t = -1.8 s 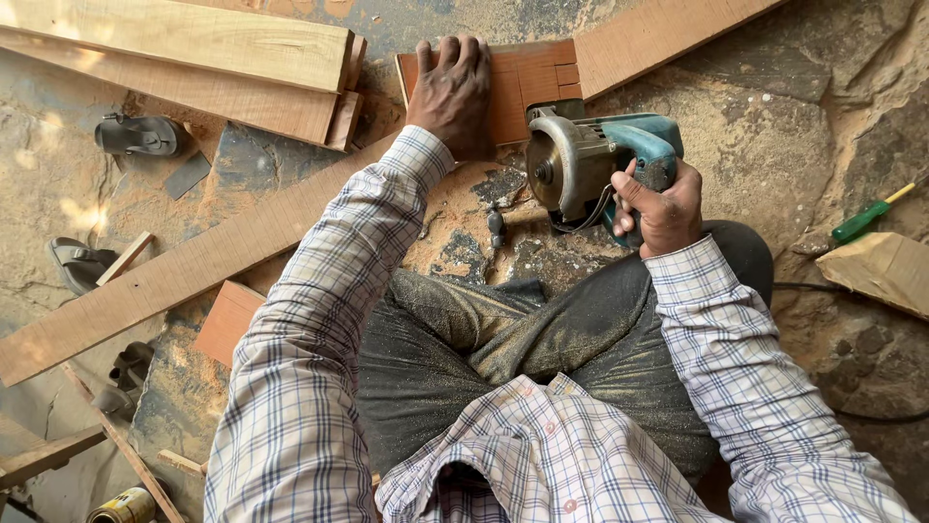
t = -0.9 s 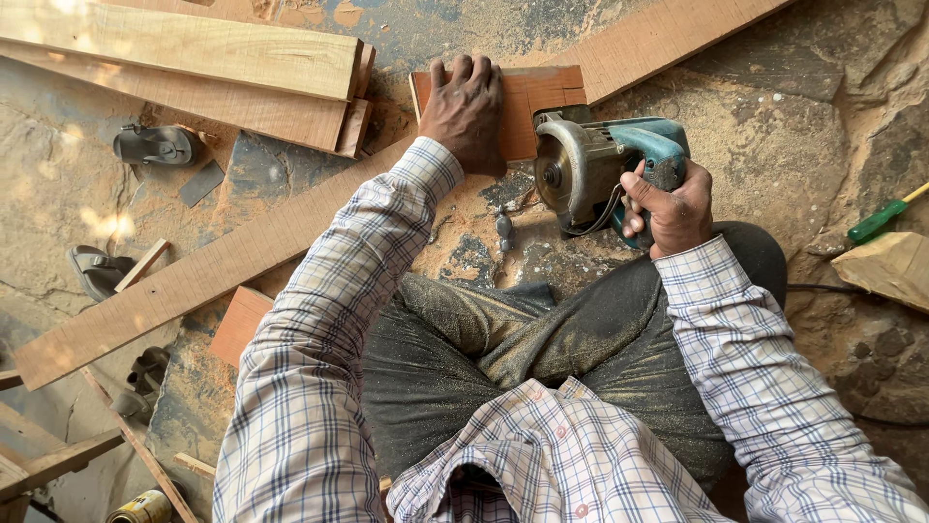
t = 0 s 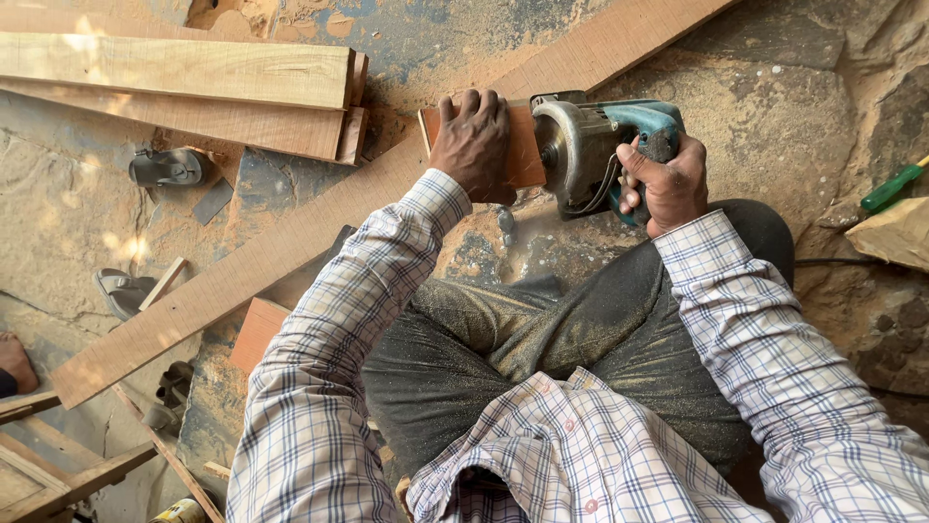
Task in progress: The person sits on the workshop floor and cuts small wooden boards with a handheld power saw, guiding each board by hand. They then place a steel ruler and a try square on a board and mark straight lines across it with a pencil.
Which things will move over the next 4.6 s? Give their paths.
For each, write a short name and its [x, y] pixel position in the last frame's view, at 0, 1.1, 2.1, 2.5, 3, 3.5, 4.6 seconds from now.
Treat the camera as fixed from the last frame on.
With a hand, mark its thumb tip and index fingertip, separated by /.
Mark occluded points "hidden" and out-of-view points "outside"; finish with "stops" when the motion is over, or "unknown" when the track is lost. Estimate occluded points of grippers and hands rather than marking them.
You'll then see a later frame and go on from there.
teal handheld circular saw: [602, 153] [622, 130] [591, 172] [605, 164] [565, 167] [525, 164] [528, 160]
small orange board with slots: [501, 144] [456, 185] [436, 196] [438, 200] [450, 136] [443, 119] [450, 120]
left hand: [505, 194]/[489, 105] [437, 204]/[484, 152] [419, 163]/[406, 169] [423, 178]/[426, 183] [421, 131]/[434, 131] [427, 112]/[446, 116] [436, 114]/[453, 122]
right hand: [622, 146]/[632, 154] [651, 122]/[658, 129] [645, 141]/[654, 137] [654, 138]/[667, 142] [586, 171]/[596, 168] [542, 170]/[555, 163] [547, 166]/[559, 159]

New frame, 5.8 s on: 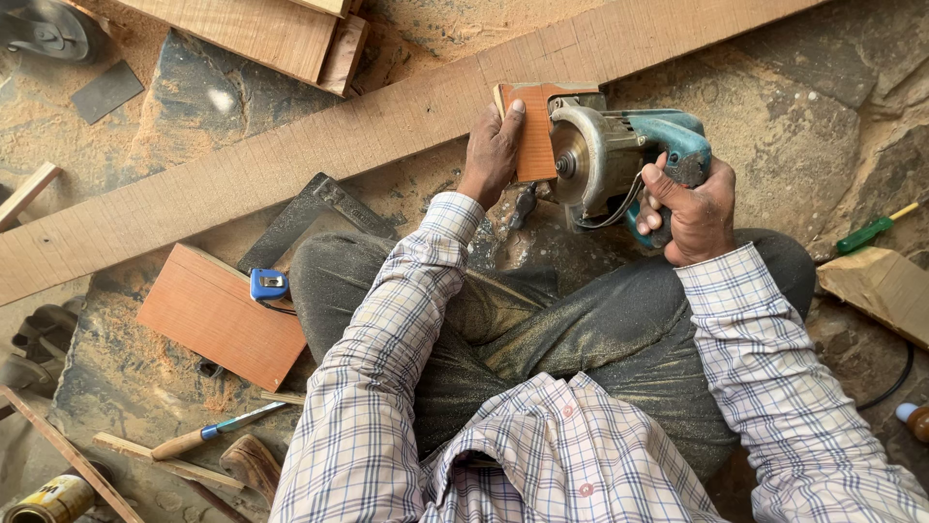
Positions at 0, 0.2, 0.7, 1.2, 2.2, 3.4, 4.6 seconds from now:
teal handheld circular saw: [624, 161] [625, 160] [631, 163] [649, 145] [777, 171] [631, 160] [635, 151]
small orange board with slots: [559, 102] [567, 121] [587, 169] [607, 216] [600, 207] [520, 107] [528, 122]
narrow orange wood offcut: [528, 134] [532, 138] [536, 150] [542, 182] [397, 134] stops
left hand: [517, 102]/[524, 114] [521, 107]/[529, 113] [530, 120]/[541, 124] [534, 150]/[543, 155] [586, 186]/[565, 157] [483, 86]/[493, 86] [501, 96]/[509, 99]
right hand: [650, 167]/[657, 170] [653, 163]/[661, 170] [655, 162]/[663, 170] [679, 141]/[683, 155] [836, 156]/[818, 174] [660, 171]/[668, 166] [663, 162]/[665, 159]

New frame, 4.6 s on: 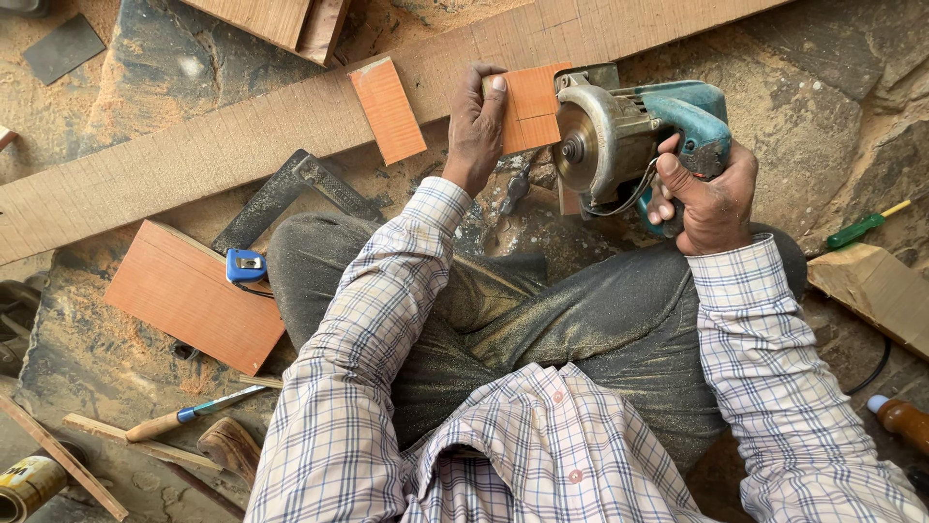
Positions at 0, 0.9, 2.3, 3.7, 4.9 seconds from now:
teal handheld circular saw: [636, 142] [619, 164] [611, 179] [608, 167] [678, 145]
small orange board with slots: [527, 108] [521, 99] [527, 105] [528, 119] [529, 60]
left hand: [499, 77]/[506, 80] [485, 73]/[495, 76] [485, 77]/[488, 95] [502, 89]/[499, 103] [494, 100]/[485, 22]
right hand: [664, 156]/[666, 152] [646, 180]/[652, 173] [646, 188]/[646, 185] [638, 169]/[638, 179] [724, 146]/[724, 148]

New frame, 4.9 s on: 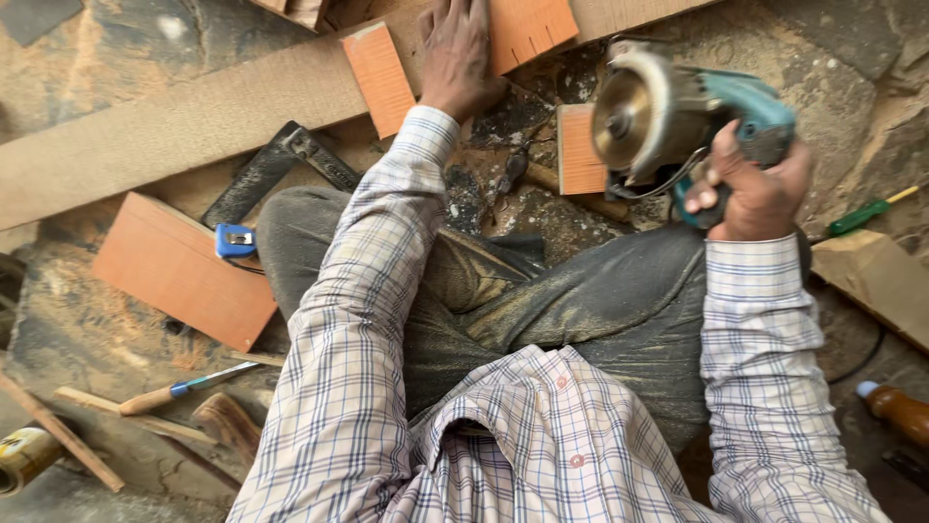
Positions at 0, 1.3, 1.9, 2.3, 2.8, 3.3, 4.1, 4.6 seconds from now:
teal handheld circular saw: [679, 123] [658, 111] [638, 117] [628, 120] [629, 120] [633, 111] [622, 127] [624, 122]
small orange board with slots: [528, 29] [546, 65] [531, 45] [533, 51] [535, 51] [538, 62] [539, 51] [537, 69]
left hand: [492, 72]/outside [531, 107]/[526, 23] [502, 17]/[500, 2] [495, 6]/[498, 11] [495, 7]/[498, 13] [505, 19]/[509, 25] [503, 14]/[506, 20] [514, 33]/[516, 41]
right hand: [726, 126]/[726, 128] [690, 120]/[691, 124] [673, 119]/[677, 126] [670, 116]/[666, 117] [670, 114]/[666, 118] [668, 108]/[666, 116] [658, 130]/[662, 134] [662, 117]/[659, 134]

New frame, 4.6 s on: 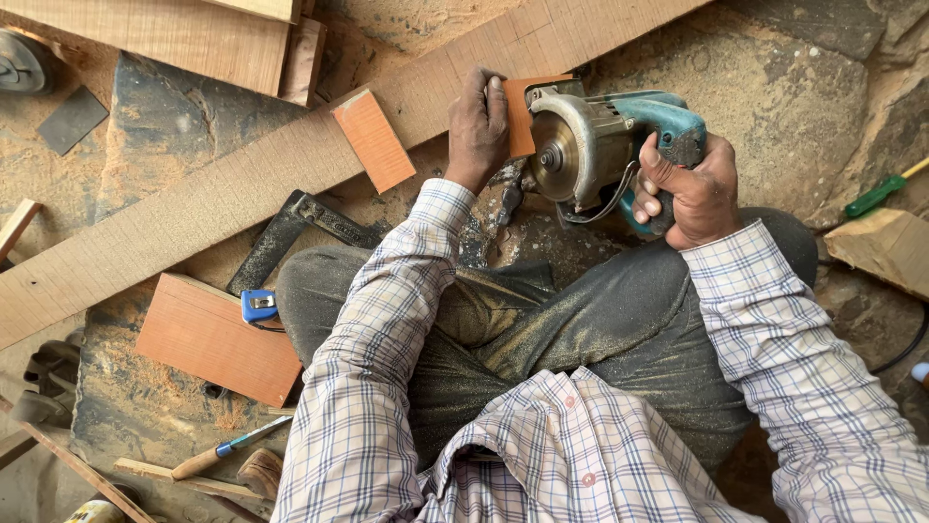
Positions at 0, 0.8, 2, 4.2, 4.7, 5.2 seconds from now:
teal handheld circular saw: [613, 153] [811, 86] [795, 139] hidden hidden [830, 88]
small orange board with slots: [523, 109] [499, 100] [538, 228] hidden [313, 475] [313, 475]
small orange board with slots: [558, 200] [558, 200] [510, 205] hidden [278, 449] [278, 449]
wooden-handled hammer: [531, 205] [531, 205] [531, 205] [531, 205] [507, 235] [517, 166]
left hand: [496, 81]/[498, 87] [460, 72]/[453, 67] [526, 216]/[500, 192] unknown
right hand: [648, 144]/[649, 159] [907, 62]/[867, 88] [872, 212]/[845, 229] [563, 217]/[584, 210] [532, 233]/[547, 224] [507, 282]/[515, 246]

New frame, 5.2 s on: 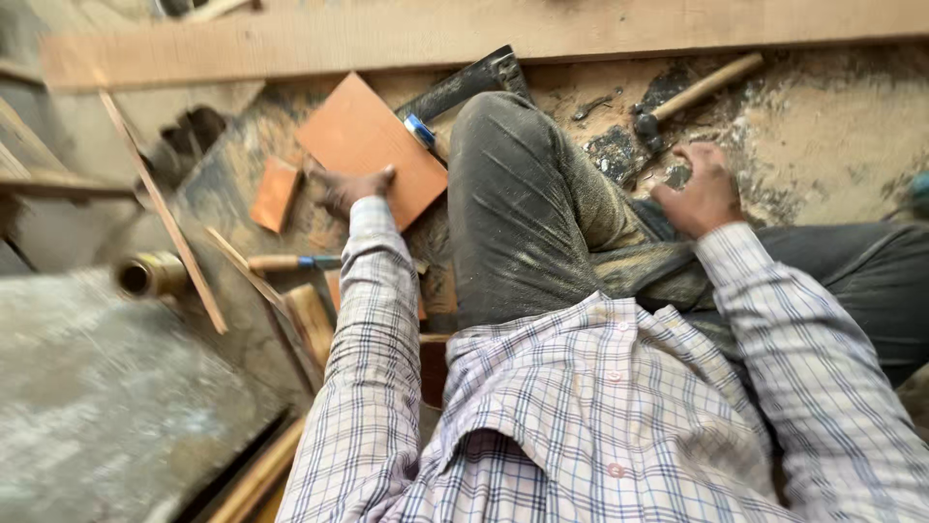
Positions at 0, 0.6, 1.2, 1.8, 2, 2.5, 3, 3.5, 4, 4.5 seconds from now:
large orange rectangular board: [372, 148] [379, 151] [514, 96] [686, 97] [662, 23] [639, 17] [639, 17] [639, 17] [639, 17] [651, 16]
blue tape measure: [420, 131] [420, 131] [420, 131] [420, 131] [420, 131] [420, 131] [420, 131] [420, 131] [457, 105] [500, 76]
wooden-handled hammer: [694, 94] [694, 94] [694, 94] [694, 94] [694, 94] [671, 147] stops
green pencil: hidden [652, 220] [652, 220] hidden hidden hidden hidden [719, 70] [756, 114] [666, 52]
left hand: [396, 164]/[303, 159] [387, 165]/[339, 167] [534, 198]/[542, 177] [614, 120]/[618, 96] outside outside [406, 173]/[406, 169] [499, 111]/[491, 111] [525, 78]/[518, 65] [559, 93]/[537, 58]
right hand: [658, 180]/[680, 150] [696, 255]/[723, 225] [710, 230]/[696, 190] [809, 112]/[759, 106] [814, 16]/[766, 37] [719, 116]/[720, 103] [738, 60]/[741, 37] [737, 95]/[739, 86] [734, 102]/[733, 121] [682, 33]/[677, 69]

